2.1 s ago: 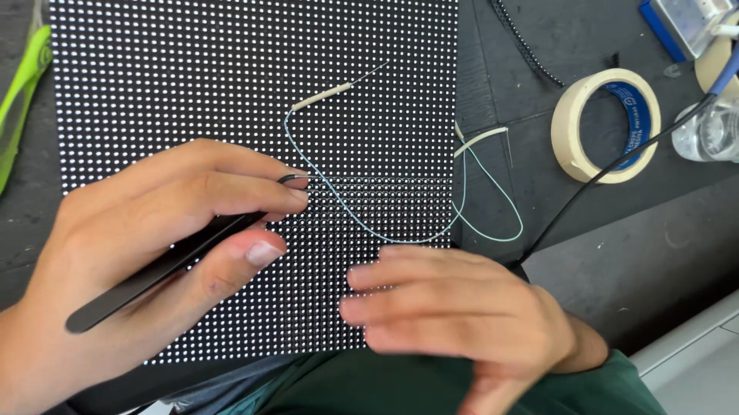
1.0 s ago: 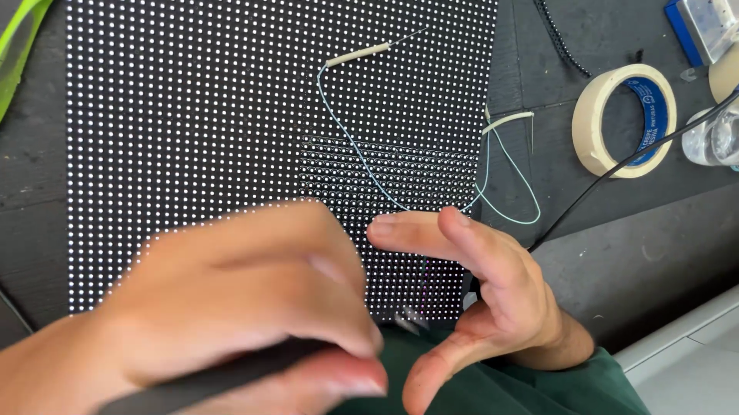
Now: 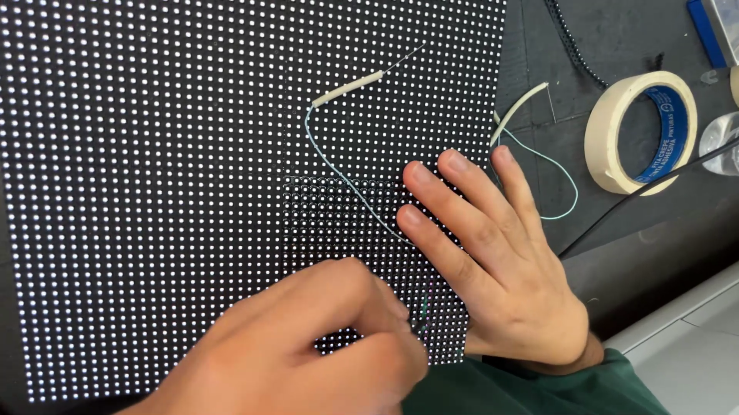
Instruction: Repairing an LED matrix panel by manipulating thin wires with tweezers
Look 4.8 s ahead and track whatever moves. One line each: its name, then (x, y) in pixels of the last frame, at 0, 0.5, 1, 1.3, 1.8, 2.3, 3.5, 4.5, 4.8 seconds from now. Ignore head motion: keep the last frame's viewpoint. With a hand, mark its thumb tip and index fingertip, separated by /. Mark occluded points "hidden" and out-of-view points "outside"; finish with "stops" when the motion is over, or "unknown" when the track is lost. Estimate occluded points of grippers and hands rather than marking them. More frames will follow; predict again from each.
left hand: (367, 368)/(391, 377) (420, 341)/(407, 331) (414, 336)/(412, 330) (418, 324)/(408, 343) (426, 335)/(416, 323) (431, 333)/(427, 321) (438, 333)/(432, 321) (437, 329)/(442, 336) (432, 326)/(436, 336)
right hand: (398, 329)/(407, 212) (436, 273)/(412, 207) (439, 267)/(414, 207) (439, 270)/(418, 205) (444, 266)/(419, 205) (449, 258)/(421, 203) (452, 258)/(425, 203) (445, 265)/(424, 206) (452, 265)/(422, 206)

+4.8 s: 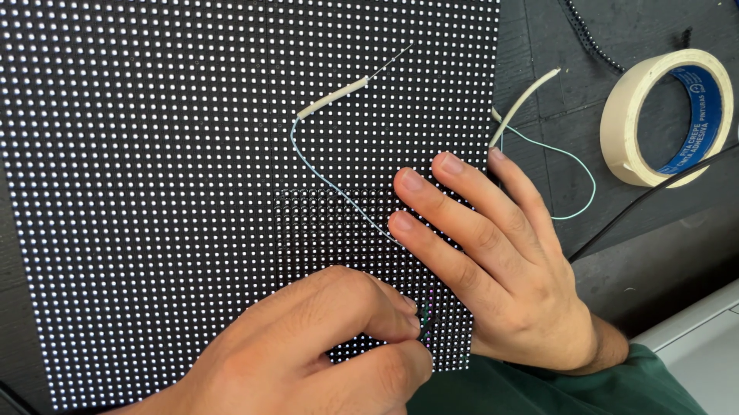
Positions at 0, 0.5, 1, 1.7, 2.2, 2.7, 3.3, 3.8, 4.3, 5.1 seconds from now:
left hand: (406, 350)/(408, 362) (416, 352)/(402, 351) (421, 365)/(414, 339) (436, 368)/(427, 334) (437, 369)/(431, 332) (437, 357)/(431, 330) (437, 355)/(428, 332) (433, 362)/(426, 333) stops
right hand: (430, 282)/(397, 220) (430, 278)/(398, 219) (443, 276)/(404, 215) (458, 272)/(419, 209) (453, 281)/(421, 209) (457, 277)/(421, 210) (463, 275)/(420, 212) (460, 274)/(418, 211) (459, 273)/(420, 211) (451, 270)/(416, 207)

